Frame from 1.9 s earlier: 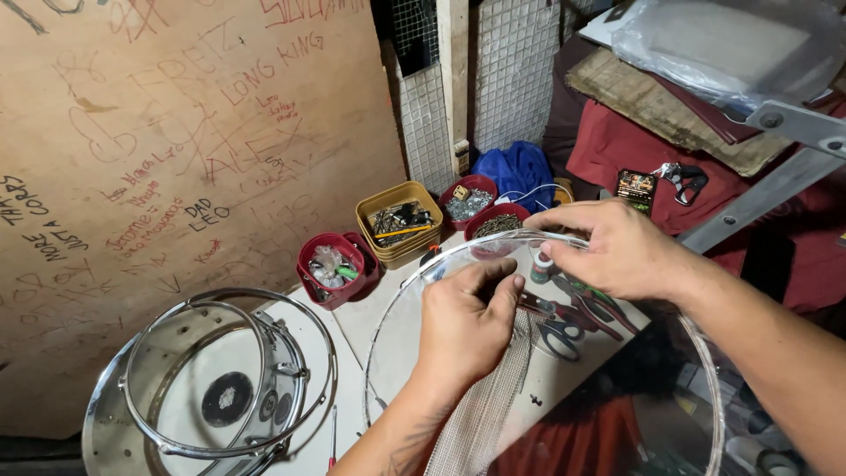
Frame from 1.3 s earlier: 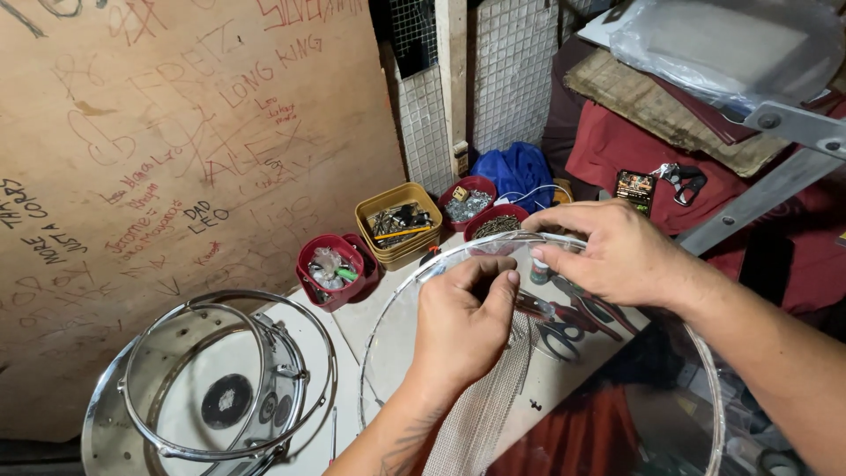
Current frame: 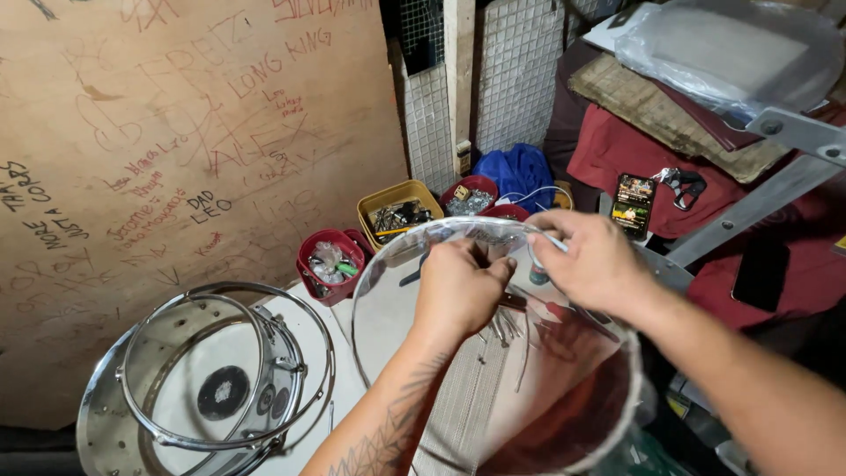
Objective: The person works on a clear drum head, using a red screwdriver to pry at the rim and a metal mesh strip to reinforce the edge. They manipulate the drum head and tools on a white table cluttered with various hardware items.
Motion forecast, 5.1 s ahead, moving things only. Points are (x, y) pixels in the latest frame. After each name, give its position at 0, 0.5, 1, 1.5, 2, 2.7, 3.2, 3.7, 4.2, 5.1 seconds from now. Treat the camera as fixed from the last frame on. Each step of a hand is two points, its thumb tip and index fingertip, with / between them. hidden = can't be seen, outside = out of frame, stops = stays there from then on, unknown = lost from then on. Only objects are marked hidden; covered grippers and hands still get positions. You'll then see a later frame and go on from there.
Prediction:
clear drum head: (497, 349) (473, 371) (472, 367) (478, 365) (472, 364) stops
metal mesh strip (snare wires): (469, 383) (472, 401) (479, 396) (482, 397) (489, 398) (494, 399) (494, 402) (497, 397) (494, 398) (490, 401)
left hand: (509, 262)/(504, 265) (513, 286)/(506, 304) (518, 282)/(512, 303) (511, 285)/(511, 302) (517, 287)/(516, 305) (522, 281)/(522, 298) (519, 289)/(515, 303) (529, 280)/(525, 289) (519, 288)/(521, 295) (525, 279)/(510, 292)
right hand: (536, 246)/(526, 231) (528, 278)/(519, 263) (534, 281)/(520, 270) (543, 272)/(525, 268) (546, 294)/(529, 274) (547, 289)/(528, 273) (548, 291)/(531, 279) (550, 286)/(536, 277) (556, 285)/(541, 277) (548, 284)/(536, 274)

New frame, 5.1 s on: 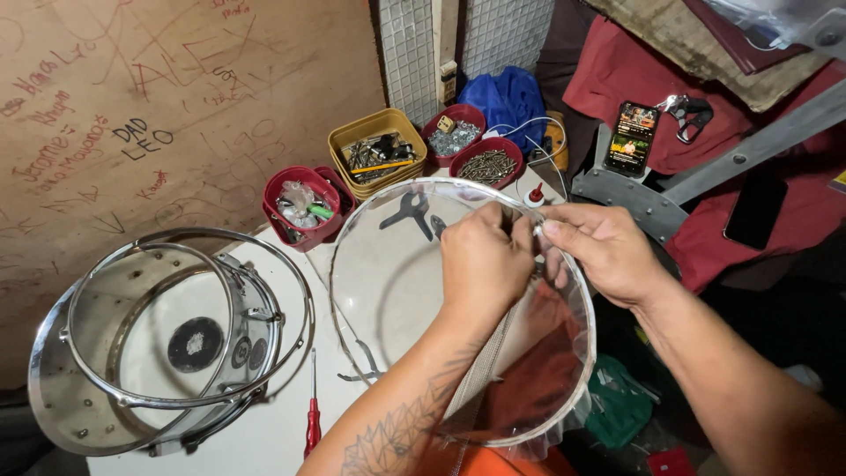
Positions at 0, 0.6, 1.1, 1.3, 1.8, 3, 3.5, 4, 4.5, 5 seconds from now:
clear drum head: (461, 311) (465, 310) (467, 314) (469, 315) (465, 320) (489, 334) (474, 339) (470, 340) stops
metal mesh strip (snare wires): (484, 354) (472, 360) (479, 367) (473, 368) (481, 373) (494, 346) (477, 350) (476, 351) (453, 347) (450, 342)
left hand: (524, 224)/(506, 238) (491, 264)/(492, 254) (547, 233)/(543, 219) (547, 235)/(556, 226) (527, 240)/(538, 235) (497, 194)/(511, 185) (516, 169)/(528, 168) (512, 185)/(516, 178) (484, 190)/(491, 179) (469, 194)/(469, 184)
right hand: (548, 228)/(534, 217) (565, 227)/(550, 218) (559, 229)/(547, 213) (559, 226)/(542, 210) (557, 229)/(540, 214) (543, 183)/(526, 169) (523, 215)/(509, 204) (517, 215)/(508, 208) (497, 216)/(494, 213) (498, 226)/(486, 205)

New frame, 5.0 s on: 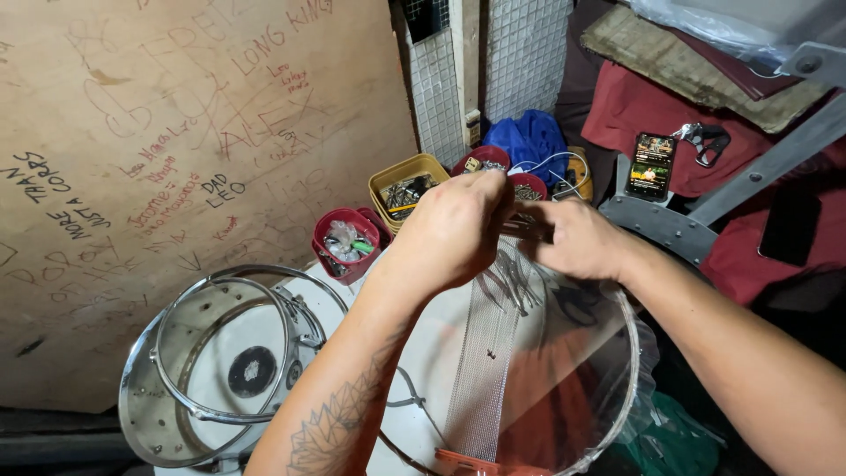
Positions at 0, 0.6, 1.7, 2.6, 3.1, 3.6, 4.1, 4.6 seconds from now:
clear drum head: (500, 349) (502, 347) (495, 343) (495, 345) (492, 342) (488, 343) (488, 342) (481, 341)
metal mesh strip (snare wires): (484, 353) (484, 347) (487, 341) (486, 343) (488, 357) (482, 371) stops
left hand: (493, 217)/(493, 210) (496, 213)/(484, 201) (473, 210)/(475, 204) (481, 196)/(495, 196) (504, 278)/(507, 268) (499, 289)/(503, 274) (501, 287)/(501, 276) (496, 293)/(500, 276)
right hand: (523, 248)/(511, 230) (538, 235)/(518, 212) (535, 235)/(517, 207) (532, 236)/(511, 219) (531, 240)/(512, 214) (529, 226)/(506, 208) (526, 249)/(512, 233) (508, 266)/(495, 251)

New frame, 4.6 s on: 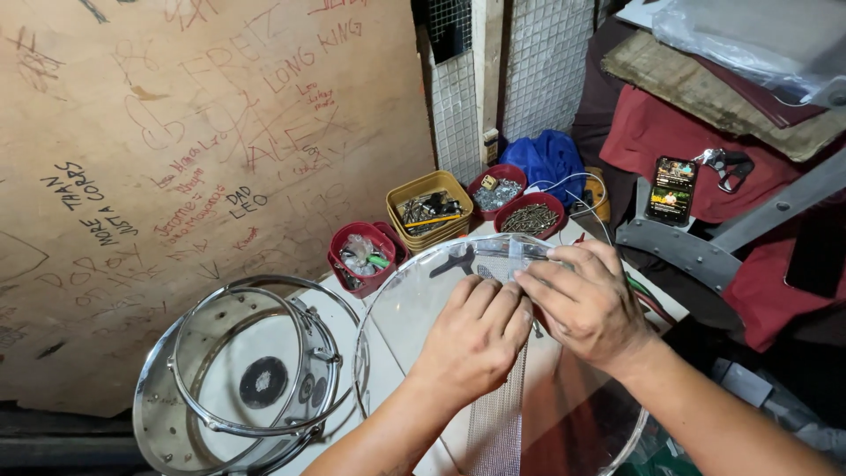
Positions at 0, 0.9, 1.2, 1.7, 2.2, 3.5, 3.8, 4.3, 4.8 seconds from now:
clear drum head: (502, 364) (508, 366) (508, 365) (506, 362) (500, 365) (479, 372) (472, 372) (443, 329) (470, 353)
metal mesh strip (snare wires): (498, 399) (503, 359) (500, 357) (497, 355) (495, 358) (477, 365) (476, 361) (454, 326) (461, 351)
left hand: (521, 316)/(523, 299) (481, 253)/(475, 234) (479, 245)/(479, 233) (476, 244)/(473, 235) (480, 261)/(468, 239) (479, 269)/(469, 258) (487, 256)/(477, 251) (446, 280)/(434, 281) (441, 300)/(433, 311)
right hand: (531, 288)/(518, 273) (529, 257)/(527, 257) (541, 239)/(535, 241) (528, 230)/(522, 232) (509, 278)/(506, 280) (479, 295)/(480, 295) (477, 297)/(477, 294) (488, 340)/(488, 313) (438, 384)/(459, 301)

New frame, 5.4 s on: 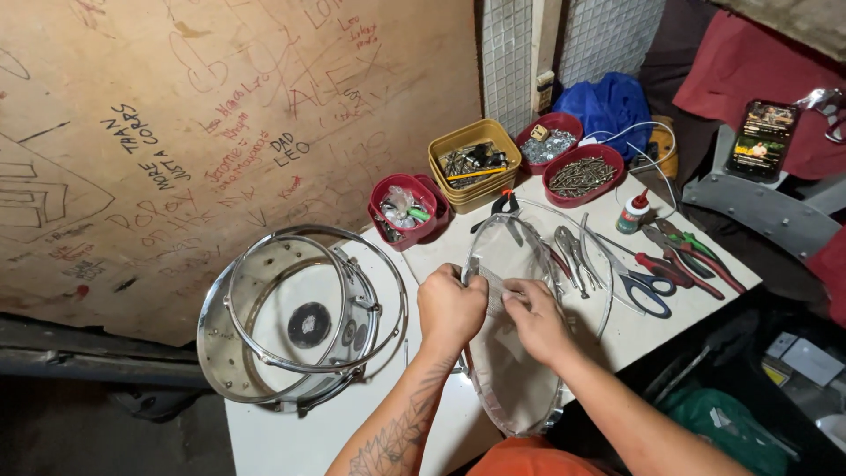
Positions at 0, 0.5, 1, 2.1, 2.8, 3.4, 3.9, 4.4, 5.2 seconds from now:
clear drum head: (513, 325) (519, 324) (538, 332) (606, 295) (607, 305) (623, 301) (750, 328) (768, 342) (616, 298)
metal mesh strip (snare wires): (502, 331) (515, 327) (524, 340) (592, 286) (591, 290) (618, 291) (758, 308) (777, 329) (620, 288)
red-handled pliers: (551, 262) (551, 262) (551, 262) (551, 262) (551, 262) (551, 262) (551, 262) (578, 229) (512, 315)
left hand: (472, 281)/(467, 285) (490, 279)/(480, 292) (521, 277)/(488, 304) (482, 397)/(474, 404) (429, 420)/(425, 414) (451, 387)/(445, 375) (530, 299)/(523, 302) (548, 270)/(542, 260) (481, 358)/(486, 365)
right hand: (506, 297)/(504, 286) (499, 351)/(520, 282) (493, 374)/(532, 276) (634, 295)/(608, 233) (638, 299)/(618, 241) (678, 281)/(674, 230) outside outside (652, 301)/(634, 248)

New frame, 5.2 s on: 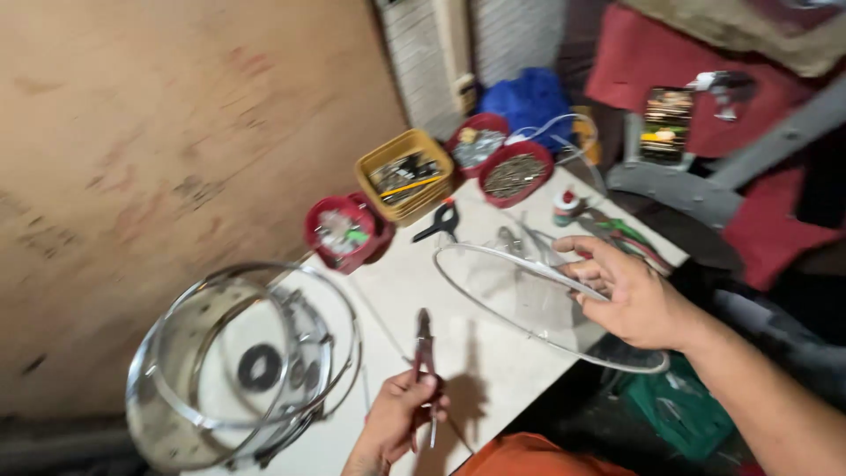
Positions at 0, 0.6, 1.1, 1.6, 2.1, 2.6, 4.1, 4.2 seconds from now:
clear drum head: (549, 304) (476, 327) (470, 332) (469, 332) (467, 335) (468, 332) (477, 314) (484, 305)
metal mesh strip (snare wires): (551, 294) (472, 322) (466, 330) (466, 333) (464, 337) (465, 334) (471, 306) (484, 296)
red-handled pliers: (424, 364) (349, 417) (356, 422) (347, 437) (356, 437) (361, 430) (341, 451) (334, 465)
left hand: (434, 379)/(440, 383) (423, 430)/(444, 390) (422, 434)/(445, 396) (422, 435)/(431, 420) (416, 438)/(430, 431) (421, 435)/(437, 426) (413, 449)/(434, 421) (408, 464)/(432, 436)
right hand: (582, 302)/(559, 251) (507, 324)/(465, 278) (483, 333)/(458, 293) (496, 342)/(456, 301) (493, 348)/(452, 307) (490, 344)/(455, 303) (508, 305)/(478, 258) (530, 283)/(501, 228)

